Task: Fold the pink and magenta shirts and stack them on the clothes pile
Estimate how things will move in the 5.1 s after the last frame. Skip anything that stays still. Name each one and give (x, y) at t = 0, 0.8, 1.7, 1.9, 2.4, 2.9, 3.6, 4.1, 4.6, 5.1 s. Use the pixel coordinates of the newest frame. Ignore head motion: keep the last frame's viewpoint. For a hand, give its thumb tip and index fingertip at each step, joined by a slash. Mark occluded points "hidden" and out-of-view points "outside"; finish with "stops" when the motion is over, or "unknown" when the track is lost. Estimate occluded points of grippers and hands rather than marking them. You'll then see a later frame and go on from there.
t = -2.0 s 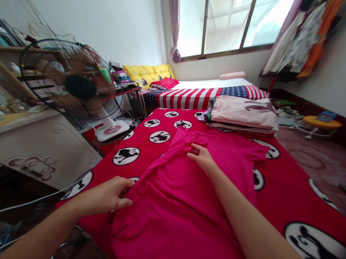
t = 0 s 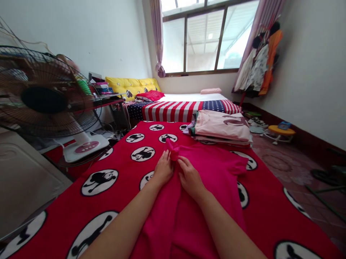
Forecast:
magenta shirt: (187, 201) (191, 196) (196, 202) (194, 209) (200, 208) (182, 213) (186, 223) (181, 220) (177, 210) (183, 194)
right hand: (182, 171)/(176, 159) (195, 160)/(198, 157) (189, 157)/(191, 149) (198, 175)/(196, 166) (230, 167)/(238, 173) (189, 162)/(191, 159) unknown

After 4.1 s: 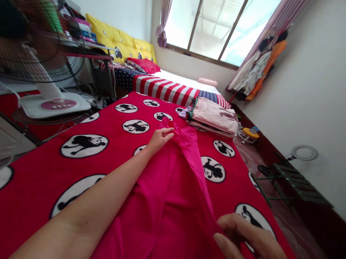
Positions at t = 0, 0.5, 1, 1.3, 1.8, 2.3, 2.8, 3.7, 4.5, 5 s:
magenta shirt: (170, 187) (170, 180) (173, 169) (174, 168) (173, 172) (170, 177) (170, 176) (172, 177) (167, 196) (166, 202)
left hand: (175, 134)/(175, 129) (173, 139)/(170, 129) (174, 138)/(175, 136) (170, 139)/(173, 137) (173, 141)/(172, 140) (172, 141)/(173, 139) (173, 143)/(175, 141) (173, 146)/(171, 134) (158, 145)/(161, 139) (123, 234)/(114, 234)

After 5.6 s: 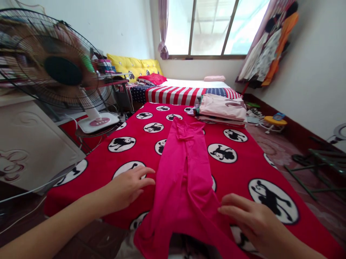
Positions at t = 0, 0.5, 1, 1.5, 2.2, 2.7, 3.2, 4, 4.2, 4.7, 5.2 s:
magenta shirt: (184, 178) (185, 170) (186, 136) (185, 137) (183, 167) (180, 161) (179, 162) (182, 165) (183, 165) (182, 161) (182, 160)
left hand: (142, 193)/(156, 195) (164, 202)/(172, 209) (177, 124)/(177, 129) (176, 142)/(175, 138) (165, 142)/(160, 136) (179, 129)/(174, 120) (174, 134)/(173, 125) (178, 140)/(180, 132) (178, 141)/(182, 134) (173, 126)/(173, 131) (178, 134)/(175, 128)
right hand: (235, 220)/(216, 219) (218, 216)/(210, 216) (203, 129)/(203, 133) (198, 145)/(202, 136) (186, 137)/(185, 135) (184, 135)/(182, 127) (181, 133)/(177, 132) (184, 134)/(181, 134) (189, 135)/(186, 137) (181, 133)/(181, 131) (182, 133)/(181, 124)

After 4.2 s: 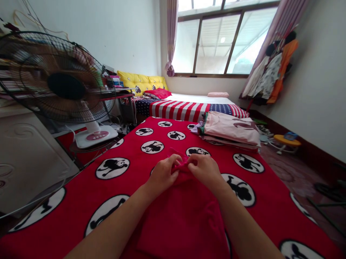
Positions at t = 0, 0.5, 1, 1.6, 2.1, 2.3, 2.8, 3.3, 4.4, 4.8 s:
left hand: (178, 170)/(183, 162) (172, 153)/(172, 158) (177, 168)/(174, 157) (164, 159)/(161, 149) (188, 169)/(189, 156) (189, 170)/(191, 161) (186, 165)/(186, 161) (183, 160)/(184, 163) (167, 162)/(163, 153) (169, 161)/(165, 151)
right hand: (192, 163)/(188, 165) (183, 164)/(182, 158) (184, 163)/(183, 151) (212, 161)/(216, 163) (203, 163)/(204, 163) (192, 165)/(190, 164) (197, 159)/(196, 160) (200, 153)/(203, 155) (206, 166)/(202, 160) (198, 161)/(195, 156)

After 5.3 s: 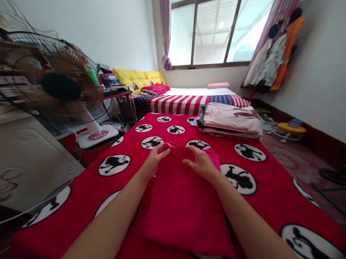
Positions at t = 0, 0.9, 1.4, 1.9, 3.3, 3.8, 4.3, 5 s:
magenta shirt: (186, 198) (185, 194) (188, 194) (188, 194) (190, 189) (190, 189) (212, 165) (200, 164)
left hand: (172, 150)/(172, 147) (175, 154)/(171, 142) (170, 155)/(168, 145) (187, 166)/(191, 157) (171, 214)/(178, 195) (148, 221)/(165, 219) (182, 118)/(186, 115) (183, 168)/(179, 154)
right hand: (184, 160)/(183, 149) (190, 148)/(191, 145) (212, 152)/(218, 157) (210, 148)/(211, 145) (230, 246)/(217, 234) (244, 241)/(228, 226) unknown

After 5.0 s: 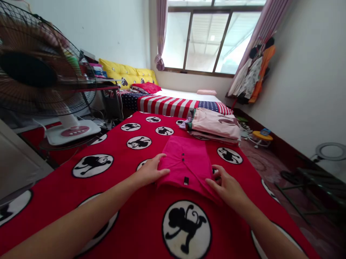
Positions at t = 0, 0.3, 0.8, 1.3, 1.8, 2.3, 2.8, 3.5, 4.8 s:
magenta shirt: (186, 165) (182, 169) (186, 175) stops
left hand: (169, 169)/(166, 155) (163, 176)/(163, 166) (185, 151)/(183, 142) (186, 153)/(182, 145) (184, 150)/(181, 144) (182, 151)/(180, 144) unknown
right hand: (209, 177)/(210, 166) (210, 190)/(205, 180) (186, 153)/(189, 145) (189, 153)/(198, 147) (193, 151)/(193, 143) (194, 153)/(197, 146) (187, 156)/(190, 147) (187, 155)/(189, 147) (181, 190)/(181, 186)

